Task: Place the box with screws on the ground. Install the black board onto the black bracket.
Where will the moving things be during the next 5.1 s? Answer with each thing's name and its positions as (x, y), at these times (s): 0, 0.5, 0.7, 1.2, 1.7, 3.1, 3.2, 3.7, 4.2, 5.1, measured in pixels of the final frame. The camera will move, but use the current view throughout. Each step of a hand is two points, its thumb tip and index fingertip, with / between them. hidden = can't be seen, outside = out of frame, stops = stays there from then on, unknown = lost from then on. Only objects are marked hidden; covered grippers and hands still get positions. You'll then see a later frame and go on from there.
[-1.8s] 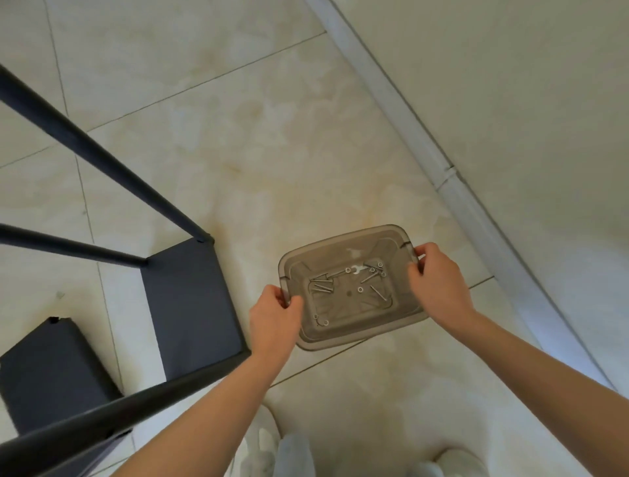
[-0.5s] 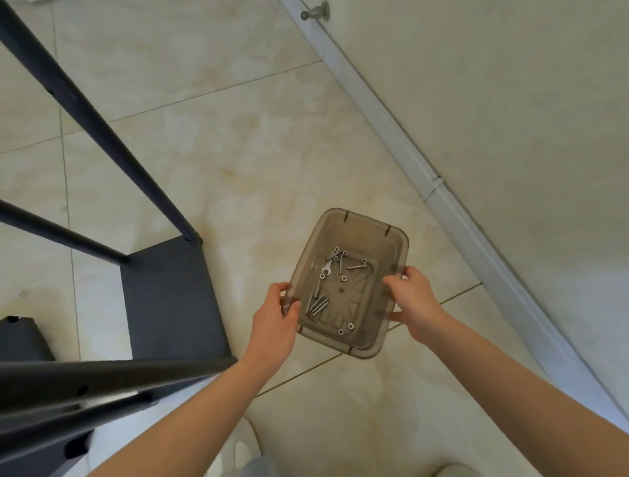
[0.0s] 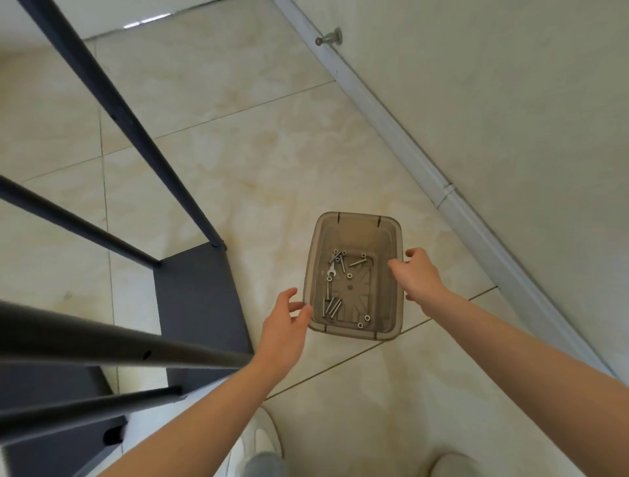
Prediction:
black four-post bracket frame: (167, 285) (167, 285) (167, 285) (130, 265) (126, 262) (122, 256) (124, 255) (110, 262) (126, 262) (156, 269)
left hand: (306, 301)/(297, 284) (246, 360)/(247, 342) (167, 413)/(170, 392) outside outside outside outside outside outside outside
right hand: (392, 261)/(404, 252) (340, 252)/(337, 229) (261, 279)/(252, 248) (52, 343)/(35, 272) outside (150, 125)/(207, 100) (141, 121)/(188, 88) (166, 141)/(173, 102) (152, 216)/(163, 184) (206, 315)/(221, 315)

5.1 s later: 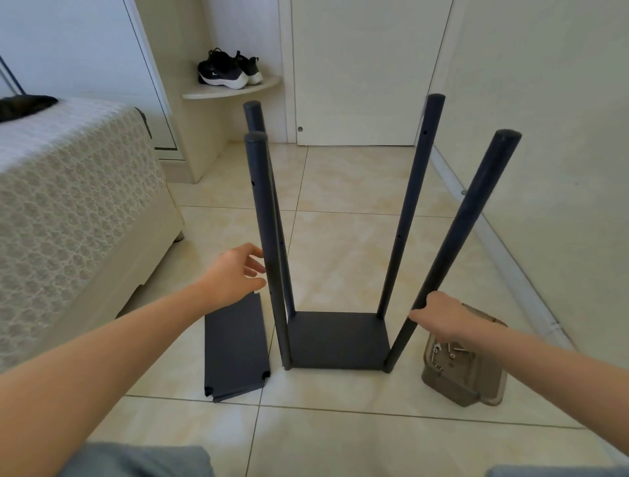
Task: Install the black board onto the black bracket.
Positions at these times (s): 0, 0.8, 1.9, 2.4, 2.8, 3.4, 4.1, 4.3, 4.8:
black board with notched corners: (236, 342) (236, 342) (226, 339) (197, 316) (221, 313) (293, 306) (364, 218) (379, 132) (374, 81)
left hand: (265, 280)/(265, 258) (188, 379)/(192, 372) (200, 360)/(202, 364) (158, 331)/(164, 329) (120, 287)/(125, 294) (182, 291)/(187, 297) (191, 225)/(211, 226) (190, 99)/(209, 124) (255, 47)/(249, 72)
right hand: (412, 311)/(422, 314) (277, 370)/(281, 374) (242, 357)/(248, 357) (227, 317)/(223, 321) (281, 300)/(272, 307) (402, 316)/(392, 306) (535, 210)/(511, 211) (569, 104)/(541, 116) (497, 57)/(493, 65)

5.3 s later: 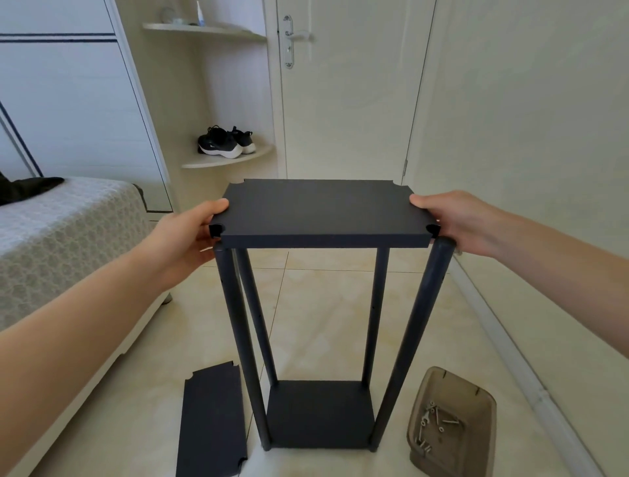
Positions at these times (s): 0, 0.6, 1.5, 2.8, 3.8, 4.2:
black board with notched corners: (322, 209) (327, 220) (328, 237) (338, 250) (329, 294) (322, 296)
left hand: (227, 203)/(229, 213) (231, 219)/(238, 225) (230, 236)/(241, 244) (249, 247)/(250, 258) (247, 294)/(255, 299) (241, 298)/(243, 305)
right hand: (407, 201)/(402, 212) (412, 208)/(405, 216) (416, 221)/(408, 228) (418, 232)/(411, 241) (401, 277)/(398, 283) (393, 278)/(390, 282)

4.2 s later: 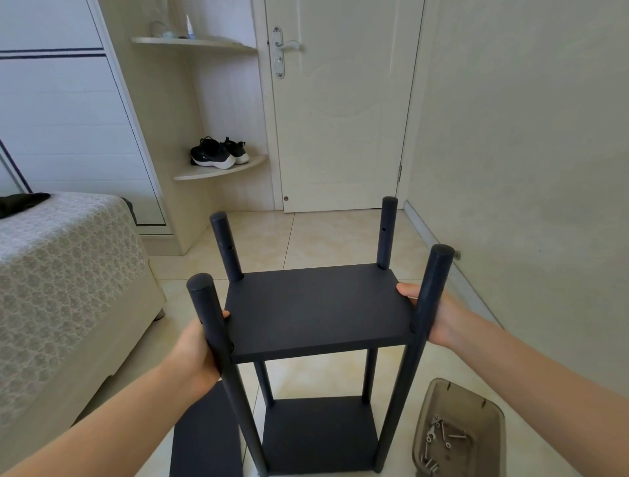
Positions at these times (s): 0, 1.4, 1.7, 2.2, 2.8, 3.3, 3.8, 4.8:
black four-post bracket frame: (318, 372) (318, 372) (318, 372) (318, 372) (318, 372) (318, 372) (320, 363) (320, 339)
black board with notched corners: (316, 310) hidden (315, 342) (316, 352) (316, 357) (316, 354) (320, 350) (318, 324)

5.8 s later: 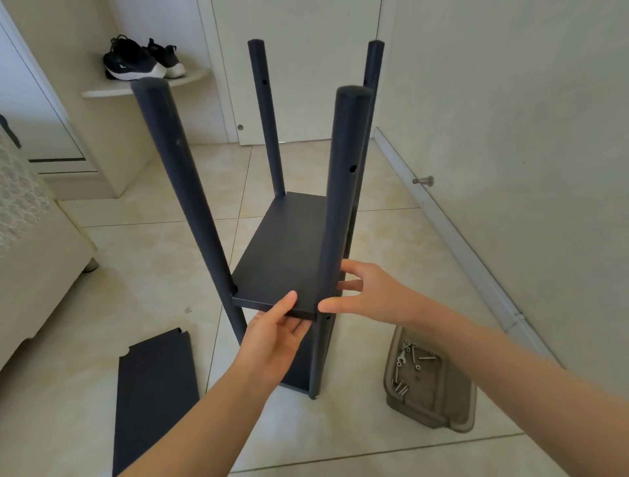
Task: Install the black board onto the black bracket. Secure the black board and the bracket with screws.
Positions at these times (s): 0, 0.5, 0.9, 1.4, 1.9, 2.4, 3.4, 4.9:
right hand: (313, 304)/(314, 265) (391, 333)/(389, 314) (396, 379)/(396, 380) (388, 407)/(373, 401) (390, 402)/(383, 402) (393, 407)/(378, 401) (400, 410)/(390, 404) (335, 349)/(342, 349)

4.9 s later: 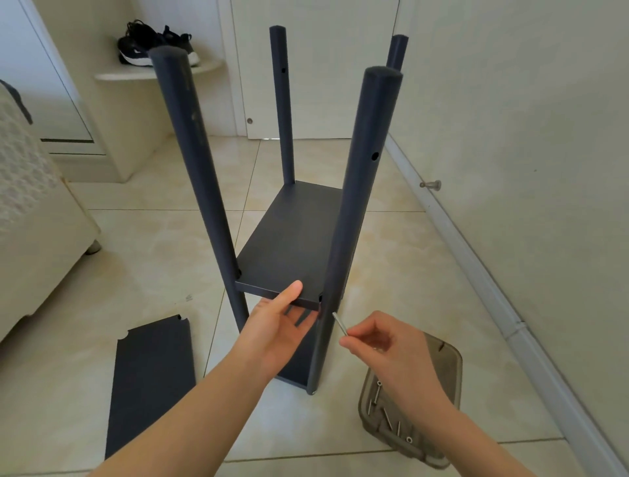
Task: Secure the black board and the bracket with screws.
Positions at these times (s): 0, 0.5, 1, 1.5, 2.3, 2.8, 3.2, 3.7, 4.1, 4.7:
right hand: (340, 340)/(348, 340) (337, 333)/(342, 334) (333, 324)/(338, 323) (333, 325)/(338, 328) (329, 322)/(332, 295) (335, 313)/(353, 313) (331, 316)/(349, 316) (328, 316)/(344, 304) (329, 317)/(341, 308) (329, 320)/(341, 313)

